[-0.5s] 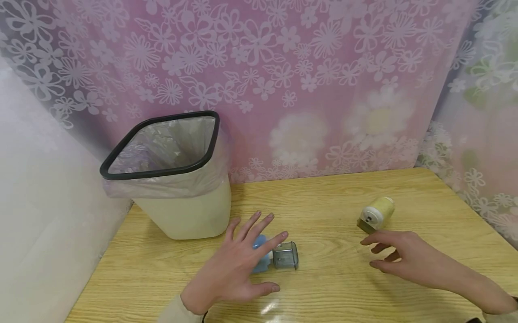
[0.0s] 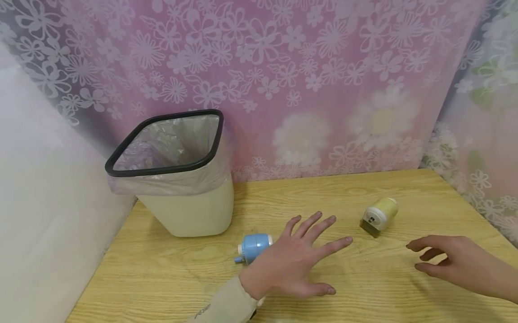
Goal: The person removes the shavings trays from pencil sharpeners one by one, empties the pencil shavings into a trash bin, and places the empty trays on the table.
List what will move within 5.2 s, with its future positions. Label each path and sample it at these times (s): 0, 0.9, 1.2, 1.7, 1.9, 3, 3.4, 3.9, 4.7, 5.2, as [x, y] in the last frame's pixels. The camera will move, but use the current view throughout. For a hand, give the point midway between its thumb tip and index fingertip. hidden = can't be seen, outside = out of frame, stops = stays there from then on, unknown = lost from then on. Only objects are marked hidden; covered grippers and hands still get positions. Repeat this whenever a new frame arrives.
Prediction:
yellow pencil sharpener: [380, 215] [380, 215] [378, 210] [374, 222] [369, 223] [360, 240] [357, 242] [352, 241] [340, 248] [340, 250]
left hand: [348, 264] [395, 231] [394, 228] [380, 219] [378, 224] [370, 242] [365, 244] [359, 243] [347, 249] [347, 250]
right hand: [417, 255] [438, 254] [438, 254] [436, 257] [435, 258] [422, 257] [416, 257] [393, 250] [365, 256] [361, 257]

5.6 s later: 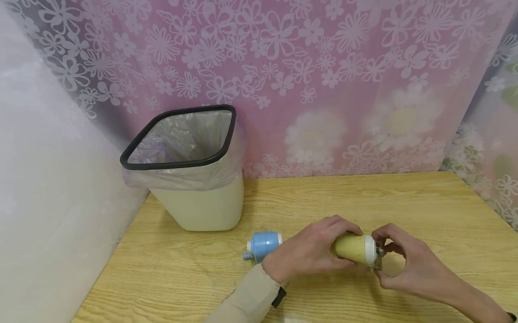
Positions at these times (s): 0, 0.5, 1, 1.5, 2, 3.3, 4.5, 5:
yellow pencil sharpener: [354, 249] [354, 248] [354, 250] [355, 250] [348, 248] [349, 248] [343, 233] [339, 228]
translucent yellow shavings tray: [376, 260] [372, 261] [374, 262] [376, 260] [374, 256] [379, 257] [390, 249] [388, 248]
left hand: [362, 250] [363, 249] [363, 251] [363, 251] [356, 249] [358, 249] [353, 233] [349, 226]
right hand: [375, 258] [372, 254] [374, 257] [375, 258] [380, 258] [386, 257] [405, 252] [403, 251]

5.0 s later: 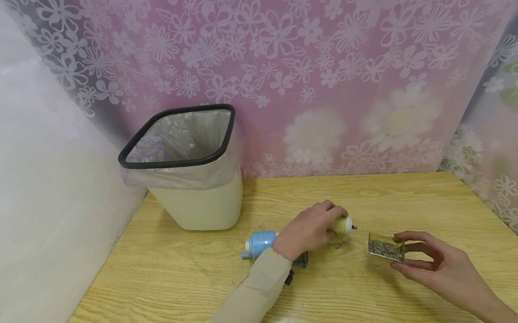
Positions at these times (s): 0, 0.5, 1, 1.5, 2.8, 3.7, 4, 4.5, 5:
yellow pencil sharpener: [338, 228] [337, 228] [320, 232] stops
translucent yellow shavings tray: [386, 248] [387, 246] [389, 245] [393, 244] [336, 182] [297, 158] [282, 150] [269, 145] [260, 139]
left hand: [347, 226] [347, 225] [306, 201] [227, 163] [192, 170] stops
right hand: [401, 250] [402, 249] [405, 248] [408, 247] [351, 186] [311, 160] [297, 152] [284, 146] [275, 140]

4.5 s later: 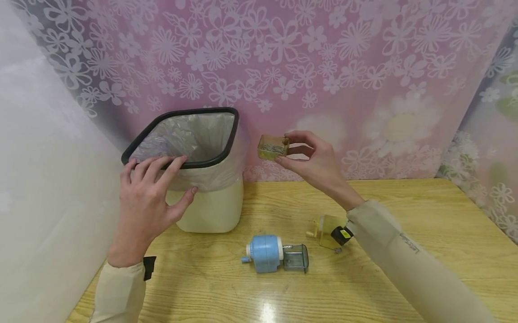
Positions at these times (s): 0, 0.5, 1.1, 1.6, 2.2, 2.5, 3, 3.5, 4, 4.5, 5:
translucent yellow shavings tray: [273, 148] [264, 142] [250, 133] [238, 128] [220, 119] [214, 120] [208, 123] [203, 123] [200, 122] stops
right hand: [287, 149] [278, 144] [264, 135] [252, 130] [232, 119] [221, 120] [215, 120] [210, 119] [206, 123] [204, 126] [202, 131]

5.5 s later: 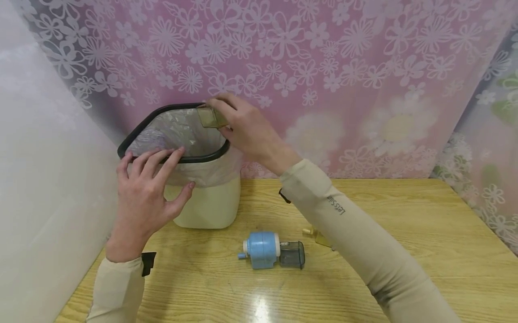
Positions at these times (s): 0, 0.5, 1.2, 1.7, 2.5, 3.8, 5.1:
translucent yellow shavings tray: [212, 117] [224, 113] [275, 131] [310, 154] [335, 168] [363, 204] [378, 244]
left hand: [194, 166] [198, 170] [216, 209] [225, 229] [237, 240] [249, 255] [262, 277]
right hand: [219, 115] [233, 114] [288, 135] [325, 158] [348, 172] [378, 207] [389, 247]

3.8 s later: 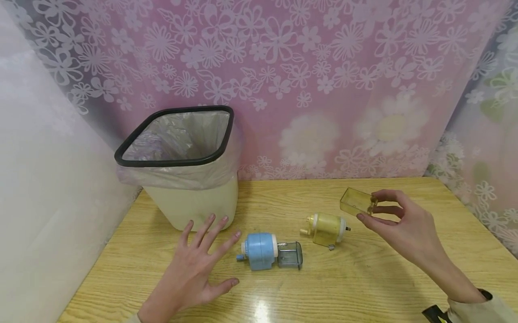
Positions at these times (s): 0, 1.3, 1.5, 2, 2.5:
translucent yellow shavings tray: [357, 203] [373, 241] [371, 244] [362, 246] [357, 246]
left hand: [246, 255] [259, 277] [259, 278] [255, 278] [250, 277]
right hand: [372, 206] [384, 244] [381, 246] [373, 247] [367, 248]

